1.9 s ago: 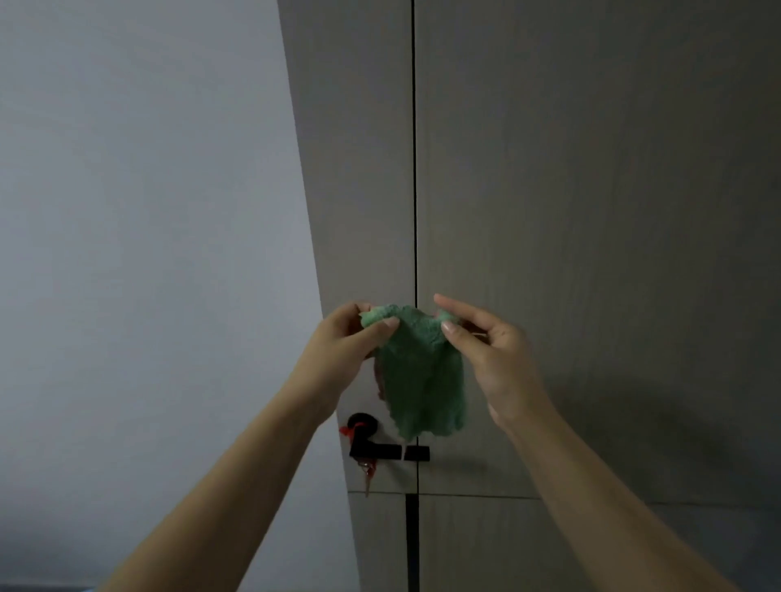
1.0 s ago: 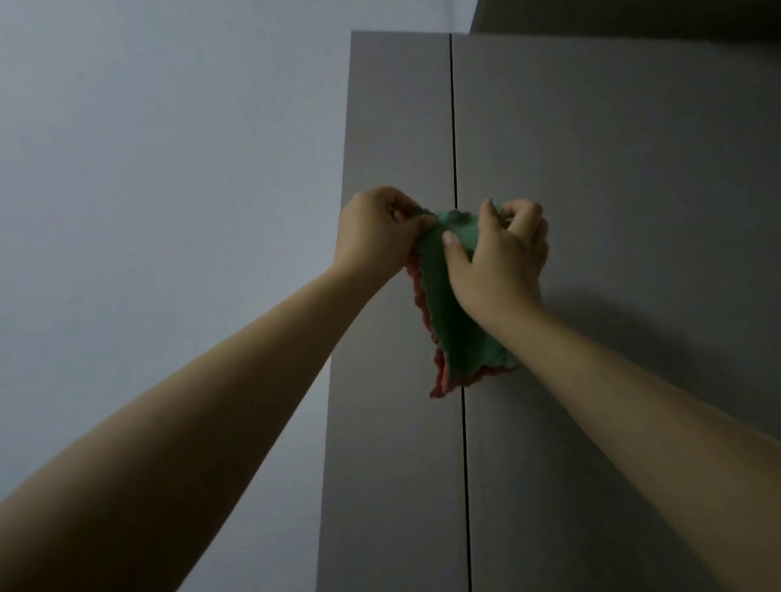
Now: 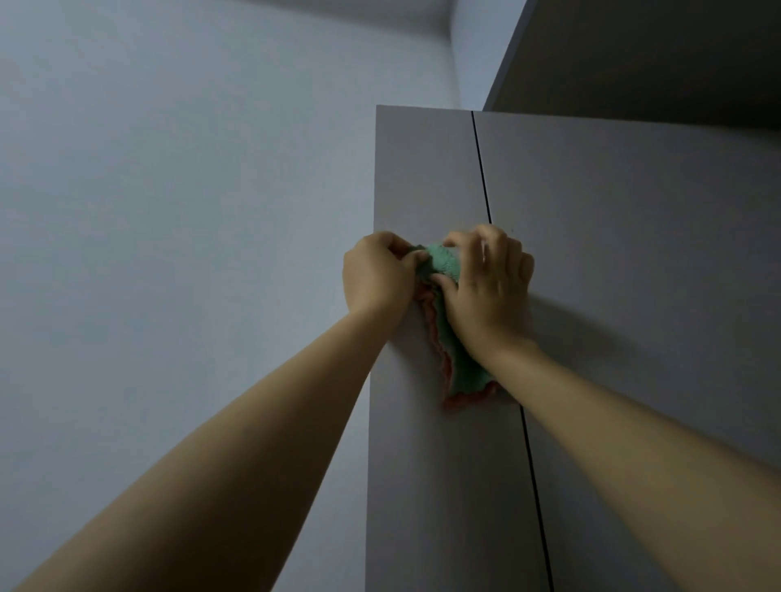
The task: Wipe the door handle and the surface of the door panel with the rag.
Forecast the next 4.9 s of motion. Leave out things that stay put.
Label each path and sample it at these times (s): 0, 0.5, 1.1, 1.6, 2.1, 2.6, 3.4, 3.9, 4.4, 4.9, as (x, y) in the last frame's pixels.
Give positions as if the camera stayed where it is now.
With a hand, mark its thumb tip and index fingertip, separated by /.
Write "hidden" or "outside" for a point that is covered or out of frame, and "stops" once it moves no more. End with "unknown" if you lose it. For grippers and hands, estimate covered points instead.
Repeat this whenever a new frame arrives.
green and pink rag: (469, 320) (464, 324) (485, 298) (533, 270) (570, 257) (575, 231) (548, 244) (585, 239) (665, 242) (717, 298)
left hand: (419, 246)/(412, 249) (418, 250)/(407, 250) (392, 264)/(394, 235) (410, 267)/(394, 236) (439, 256)/(412, 227) (454, 260)/(418, 230) (448, 259)/(420, 228) (451, 261)/(419, 230) (578, 249)/(558, 216) (590, 261)/(559, 236)
right hand: (435, 281)/(449, 242) (436, 283)/(445, 255) (441, 274)/(431, 228) (496, 240)/(493, 201) (534, 227)/(530, 190) (545, 201)/(543, 168) (513, 216)/(505, 181) (549, 212)/(547, 179) (636, 212)/(635, 183) (687, 271)/(658, 230)

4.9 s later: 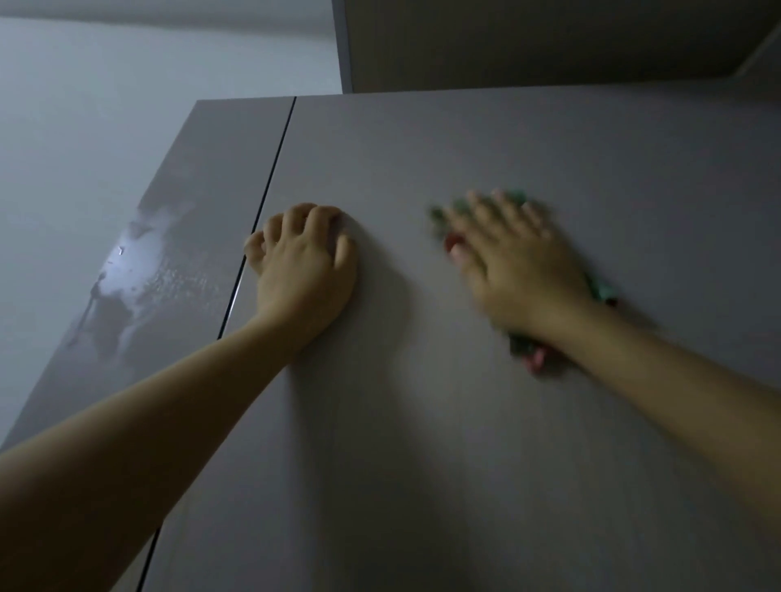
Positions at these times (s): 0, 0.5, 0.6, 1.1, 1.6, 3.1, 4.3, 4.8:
green and pink rag: (522, 276) (583, 299) (618, 265) (735, 240) outside outside (592, 422) (561, 380)
left hand: (342, 234)/(338, 212) (435, 228)/(419, 197) (473, 227)/(456, 190) (542, 260)/(504, 215) (569, 270)/(494, 228) (617, 324)/(547, 272) (462, 350)/(437, 303) (395, 350)/(387, 299)
right hand: (461, 241)/(456, 196) (519, 276)/(491, 220) (561, 234)/(545, 189) (676, 203)/(682, 169) (718, 242)/(723, 200) (774, 382)/(742, 315) (518, 392)/(502, 329) (492, 361)/(471, 305)

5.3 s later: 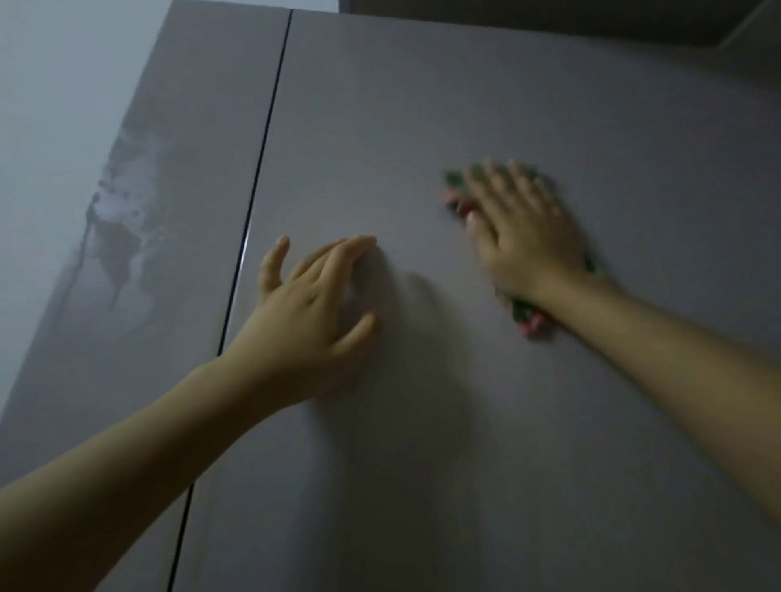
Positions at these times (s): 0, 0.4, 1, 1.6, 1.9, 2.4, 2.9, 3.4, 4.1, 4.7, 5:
green and pink rag: (520, 244) (441, 241) (287, 284) (186, 246) (134, 355) (177, 454) (241, 430) (329, 349) (258, 450) (328, 492) (383, 459)
left hand: (376, 310)/(372, 241) (251, 299)/(249, 252) (158, 362)/(170, 306) (25, 395)/(29, 328) (1, 395)/(25, 345) (16, 396)/(74, 374) (67, 398)/(27, 344) (64, 402)/(34, 349) (67, 398)/(38, 340) (126, 421)/(115, 350) (132, 419)/(117, 349)
right hand: (467, 213)/(471, 168) (385, 209)/(389, 167) (218, 261)/(217, 201) (115, 223)/(110, 168) (42, 356)/(43, 292) (95, 465)/(88, 395) (173, 429)/(165, 362) (267, 331)/(277, 271) (195, 421)/(211, 348) (271, 479)/(260, 406) (324, 415)/(348, 346)

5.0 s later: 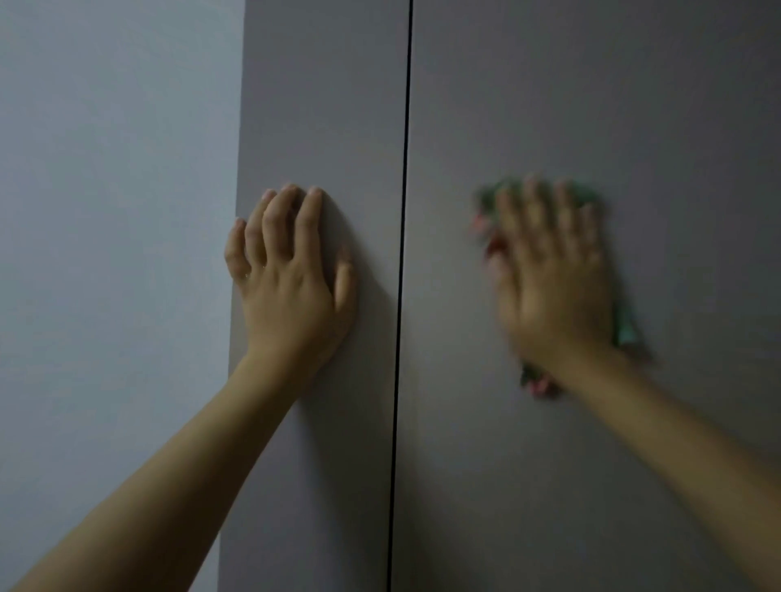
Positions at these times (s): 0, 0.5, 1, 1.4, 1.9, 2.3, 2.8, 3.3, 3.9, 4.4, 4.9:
green and pink rag: (554, 283) (574, 316) (612, 341) (672, 301) (738, 311) outside outside outside outside outside outside
left hand: (339, 250)/(305, 191) (462, 253)/(446, 182) (489, 256)/(456, 195) (499, 247)/(458, 193) (600, 266)/(559, 210) (611, 279)/(561, 222) (704, 292)/(655, 234) outside/(779, 240) outside/(758, 244) outside/(753, 249) outside/(754, 251)
right hand: (498, 249)/(514, 188) (517, 282)/(529, 222) (548, 321)/(544, 261) (616, 272)/(630, 213) (674, 278)/(688, 219) (761, 273)/outside outside outside outside outside outside

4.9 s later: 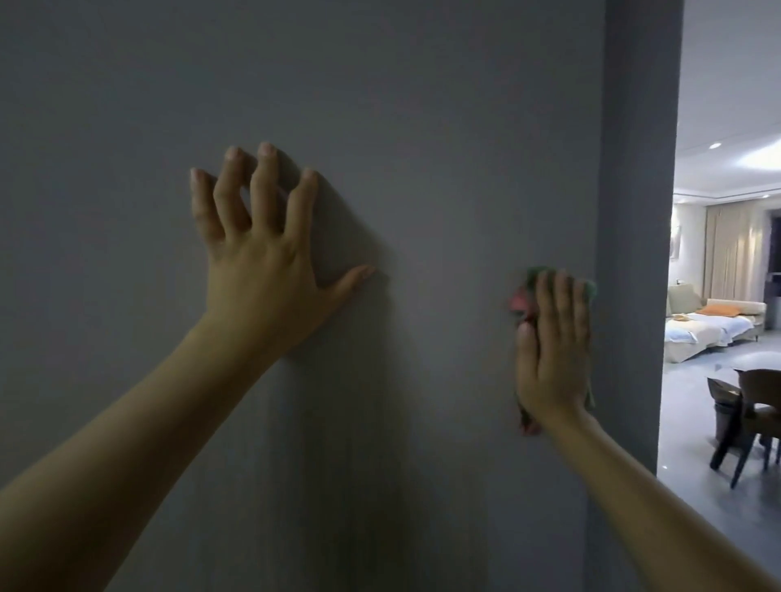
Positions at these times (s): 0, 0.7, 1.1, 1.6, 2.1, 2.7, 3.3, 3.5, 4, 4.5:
green and pink rag: (554, 347) (461, 432) (438, 401) (391, 430) (277, 432) (267, 412) (144, 359) (26, 492) outside outside
left hand: (365, 263)/(297, 175) (336, 283)/(286, 203) (262, 329)/(222, 251) (255, 323)/(222, 251) (102, 350)/(74, 273) (10, 372)/(8, 285) outside outside outside (29, 377)/outside
right hand: (527, 317)/(547, 274) (426, 401)/(442, 349) (400, 374)/(423, 323) (347, 414)/(350, 358) (218, 432)/(208, 369) (225, 386)/(247, 323) (86, 330)/(140, 268) outside outside (90, 374)/(69, 329)

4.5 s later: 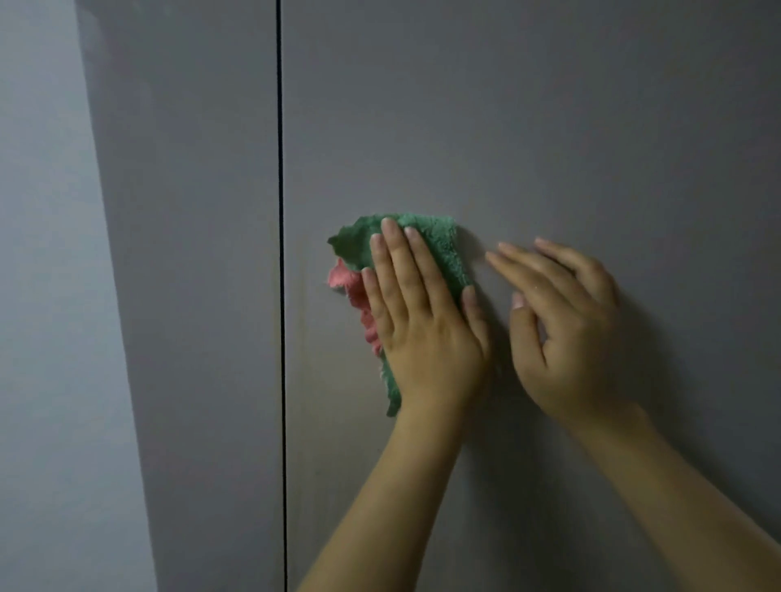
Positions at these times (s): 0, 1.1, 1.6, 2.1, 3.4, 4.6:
green and pink rag: (410, 305) (212, 314) (195, 306) (230, 316) (394, 405) (624, 412)
left hand: (461, 280)/(401, 233) (266, 319)/(251, 253) (248, 320)/(239, 253) (281, 326)/(275, 264) (437, 418)/(459, 372) (673, 432)/(698, 385)
right hand: (522, 285)/(497, 245) (335, 313)/(339, 258) (341, 322)/(342, 262) (422, 360)/(423, 309) (595, 389)/(591, 338) outside

